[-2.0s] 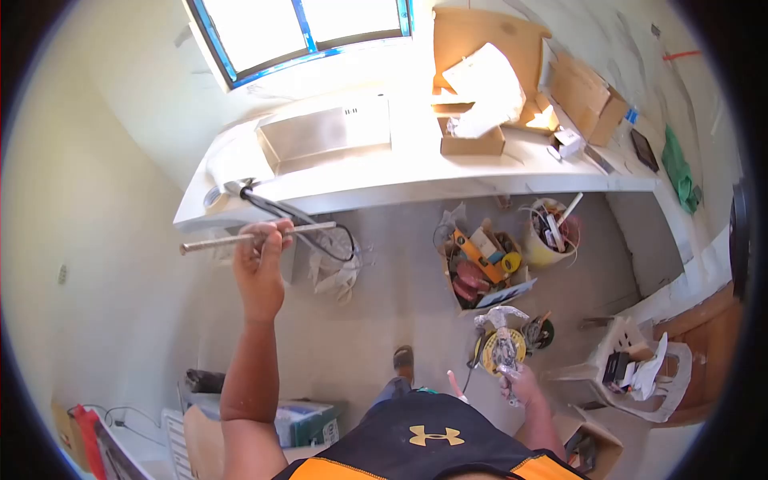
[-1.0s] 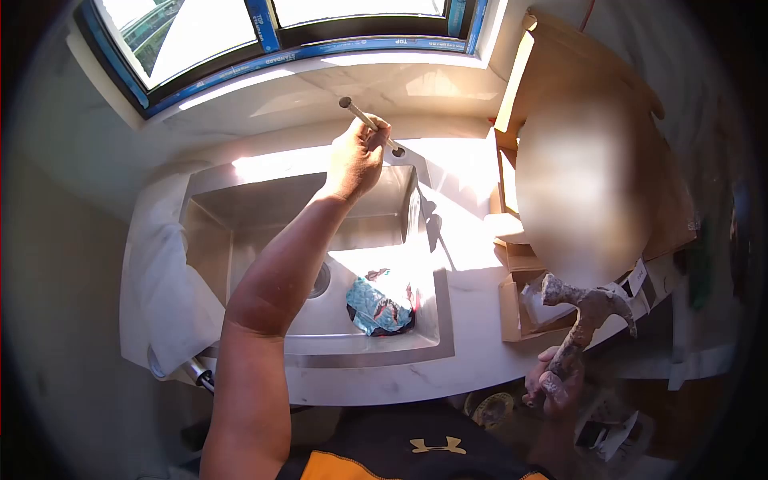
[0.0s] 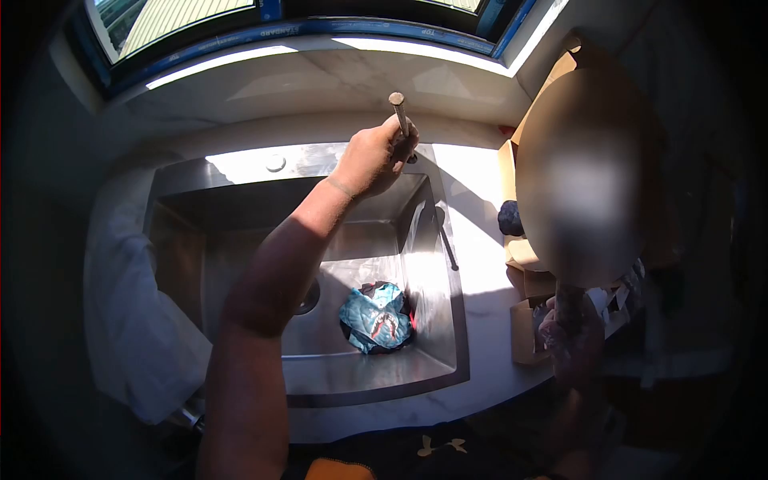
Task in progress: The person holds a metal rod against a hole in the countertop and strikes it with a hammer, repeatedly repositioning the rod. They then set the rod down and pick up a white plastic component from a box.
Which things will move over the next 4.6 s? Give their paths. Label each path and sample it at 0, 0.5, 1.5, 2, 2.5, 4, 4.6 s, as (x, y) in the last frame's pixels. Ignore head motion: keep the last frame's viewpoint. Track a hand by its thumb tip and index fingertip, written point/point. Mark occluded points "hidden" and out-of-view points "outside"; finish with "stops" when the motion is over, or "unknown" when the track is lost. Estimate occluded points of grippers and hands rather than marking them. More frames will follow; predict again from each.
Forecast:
metal rod chisel: (404, 126) (414, 123) (425, 115) (440, 111) (442, 121) (452, 123) (446, 111)
claw hammer: (569, 288) (506, 114) (529, 97) (569, 98) (608, 131) (572, 138) (643, 199)
left hand: (409, 140)/(408, 135) (418, 137)/(413, 132) (428, 127)/(423, 117) (442, 127)/(429, 123) (441, 133)/(430, 129) (453, 136)/(442, 131) (450, 125)/(438, 126)
right hand: (545, 324)/(555, 302) (536, 195)/(548, 157) (552, 167)/(562, 152) (578, 133)/(581, 123) (584, 180)/(594, 164) (567, 186)/(567, 177) (622, 254)/(603, 249)

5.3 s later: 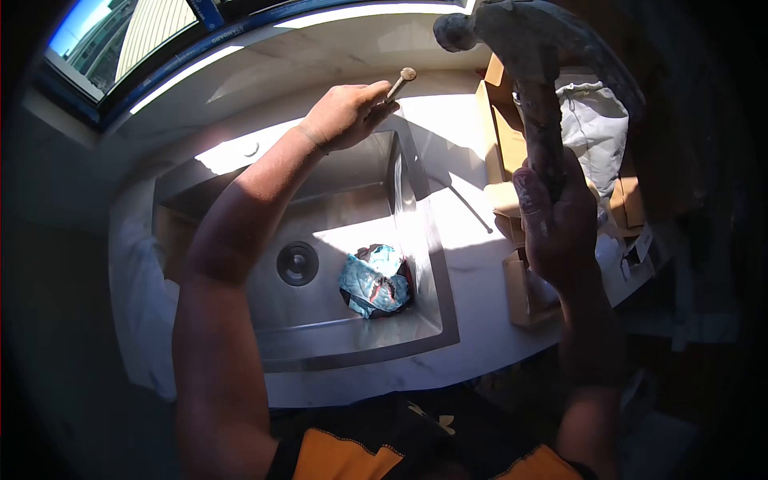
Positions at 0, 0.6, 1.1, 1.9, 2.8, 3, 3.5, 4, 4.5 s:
metal rod chisel: (389, 98) (401, 95) (391, 66) (375, 102) (377, 111) (374, 111) (388, 85) (440, 106) (428, 104)
claw hammer: (540, 102) (569, 118) (594, 113) (507, 148) (455, 135) (458, 143) (602, 161) (580, 190) (589, 182)
left hand: (394, 107)/(381, 101) (399, 106)/(388, 101) (392, 83)/(384, 79) (381, 111)/(384, 94) (379, 121)/(376, 109) (378, 124)/(374, 116) (394, 98)/(380, 95) (427, 116)/(420, 109) (420, 118)/(416, 108)
right hand: (515, 180)/(528, 168) (524, 181)/(531, 166) (559, 183)/(550, 182) (486, 214)/(500, 184) (472, 201)/(491, 187) (471, 210)/(491, 195) (546, 239)/(550, 221) (523, 232)/(524, 225) (546, 219)/(542, 215)

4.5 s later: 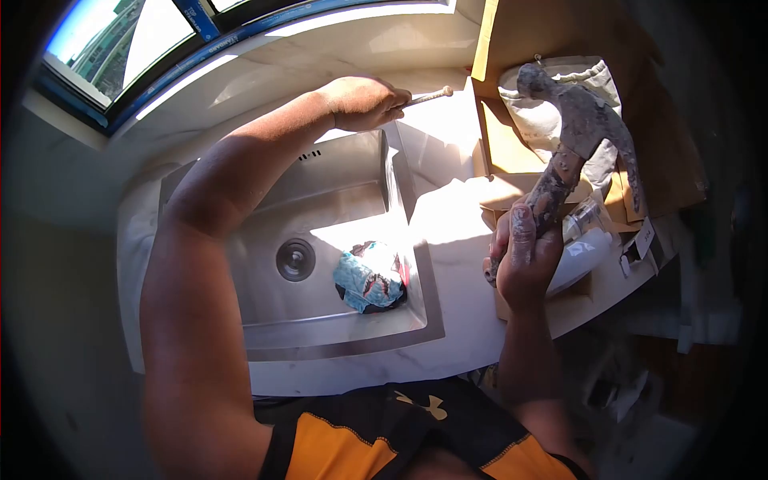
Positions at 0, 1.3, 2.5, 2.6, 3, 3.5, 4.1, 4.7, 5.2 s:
metal rod chisel: (407, 102) (430, 110) (326, 65) (304, 73) (286, 97) (291, 102) (309, 83) (321, 70) (332, 73)
claw hammer: (564, 168) (559, 194) (548, 150) (545, 142) (490, 118) (417, 111) (251, 17) (269, 4) outside
left hand: (399, 115)/(396, 106) (416, 116)/(411, 112) (340, 74)/(334, 72) (319, 72)/(316, 74) (298, 91)/(300, 92) (304, 98)/(303, 97) (320, 89)/(313, 89) (330, 80)/(322, 81) (342, 83)/(329, 86)
right hand: (517, 208)/(515, 205) (512, 224)/(502, 226) (515, 198)/(508, 196) (511, 194)/(505, 197) (465, 183)/(463, 186) (404, 181)/(411, 175) (274, 67)/(298, 42) (293, 31)/(302, 8) (325, 22)/(354, 5)

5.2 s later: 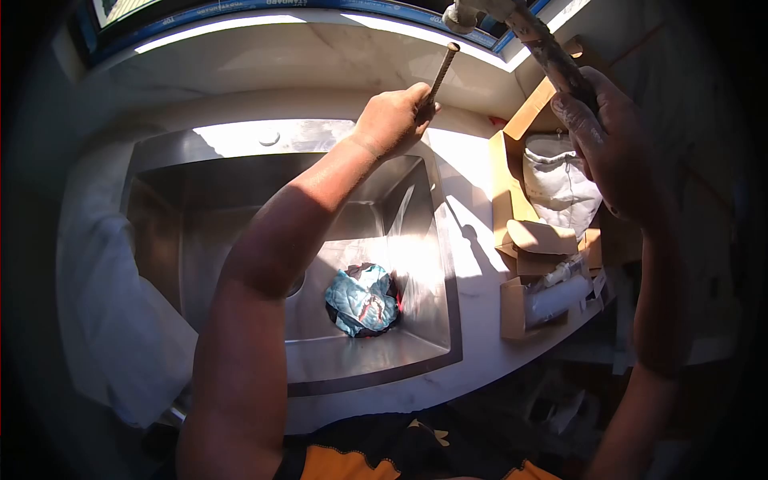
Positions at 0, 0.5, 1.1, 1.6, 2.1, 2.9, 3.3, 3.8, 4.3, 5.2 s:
metal rod chisel: (432, 94) (411, 92) (386, 106) (388, 100) (414, 99) (391, 97) (387, 104) (393, 104) (406, 97) (409, 99)
claw hammer: (542, 50) (594, 76) (597, 92) (575, 88) (569, 67) (562, 64) (515, 39) (453, 41) (505, 37) (527, 60)
left hand: (439, 108)/(422, 104) (421, 107)/(407, 103) (407, 115)/(396, 115) (407, 108)/(396, 108) (420, 110)/(409, 109) (406, 105)/(395, 107) (405, 110)/(390, 117) (404, 111)/(392, 112) (410, 104)/(396, 105) (423, 111)/(409, 110)
right hand: (565, 98)/(566, 89) (590, 124)/(583, 107) (592, 150)/(581, 135) (580, 154)/(570, 135) (568, 125)/(563, 110) (572, 130)/(570, 113) (533, 92)/(537, 72) (501, 103)/(508, 84) (527, 95)/(535, 89) (547, 100)/(554, 84)

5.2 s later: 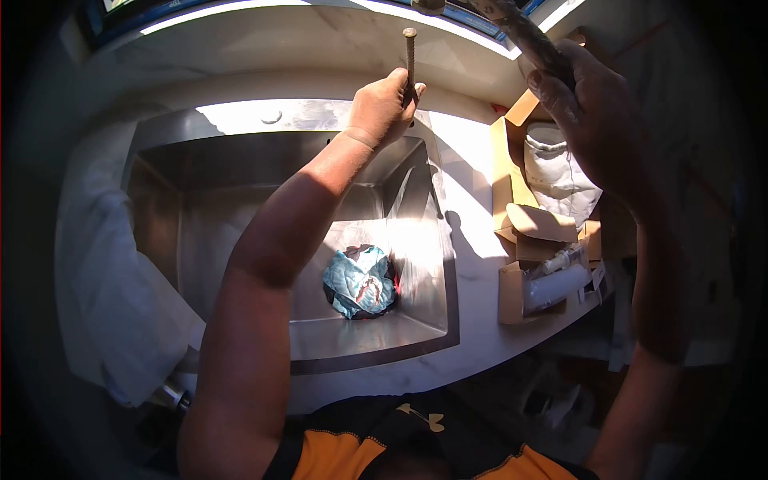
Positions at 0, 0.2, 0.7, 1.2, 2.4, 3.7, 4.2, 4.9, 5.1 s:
metal rod chisel: (410, 79) (414, 82) (425, 85) (421, 87) (424, 86) (433, 91) (438, 93) (427, 60) (413, 89)
claw hammer: (524, 36) (514, 46) (538, 68) (517, 78) (587, 78) (562, 101) (579, 106) (622, 191) (615, 198)
left hand: (425, 91)/(410, 90) (427, 92)/(412, 90) (433, 93)/(418, 96) (430, 92)/(412, 94) (429, 96)/(415, 96) (438, 102)/(422, 102) (441, 103)/(425, 101) (438, 78)/(424, 73) (432, 98)/(419, 95)
right hand: (544, 73)/(551, 61) (532, 94)/(541, 84) (556, 120)/(564, 115) (534, 144)/(547, 135) (571, 121)/(572, 115) (555, 148)/(567, 148) (557, 154)/(565, 148) (601, 230)/(591, 227) (595, 236)/(586, 233)

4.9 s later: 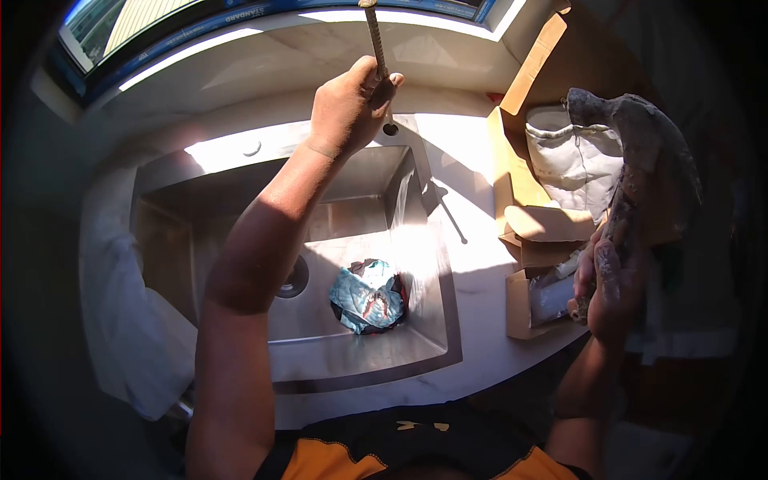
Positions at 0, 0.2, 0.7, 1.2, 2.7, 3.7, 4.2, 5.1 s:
metal rod chisel: (380, 65) (369, 100) (364, 162) (375, 174) (441, 160) (430, 156) (432, 152) (436, 130)
claw hammer: (631, 186) (624, 195) (599, 215) (567, 229) (580, 272) (584, 277) (597, 306) (600, 211)
left hand: (396, 82)/(381, 80) (393, 106)/(378, 106) (391, 149)/(384, 144) (395, 162)/(393, 161) (465, 150)/(439, 160) (442, 136)/(427, 154) (445, 134)/(433, 148) (443, 117)/(433, 135)
right hand: (605, 240)/(596, 234) (598, 249)/(590, 242) (576, 261)/(571, 255) (549, 278)/(549, 272) (532, 302)/(535, 288) (513, 290)/(522, 285) (538, 289)/(540, 285) (546, 249)/(548, 235)

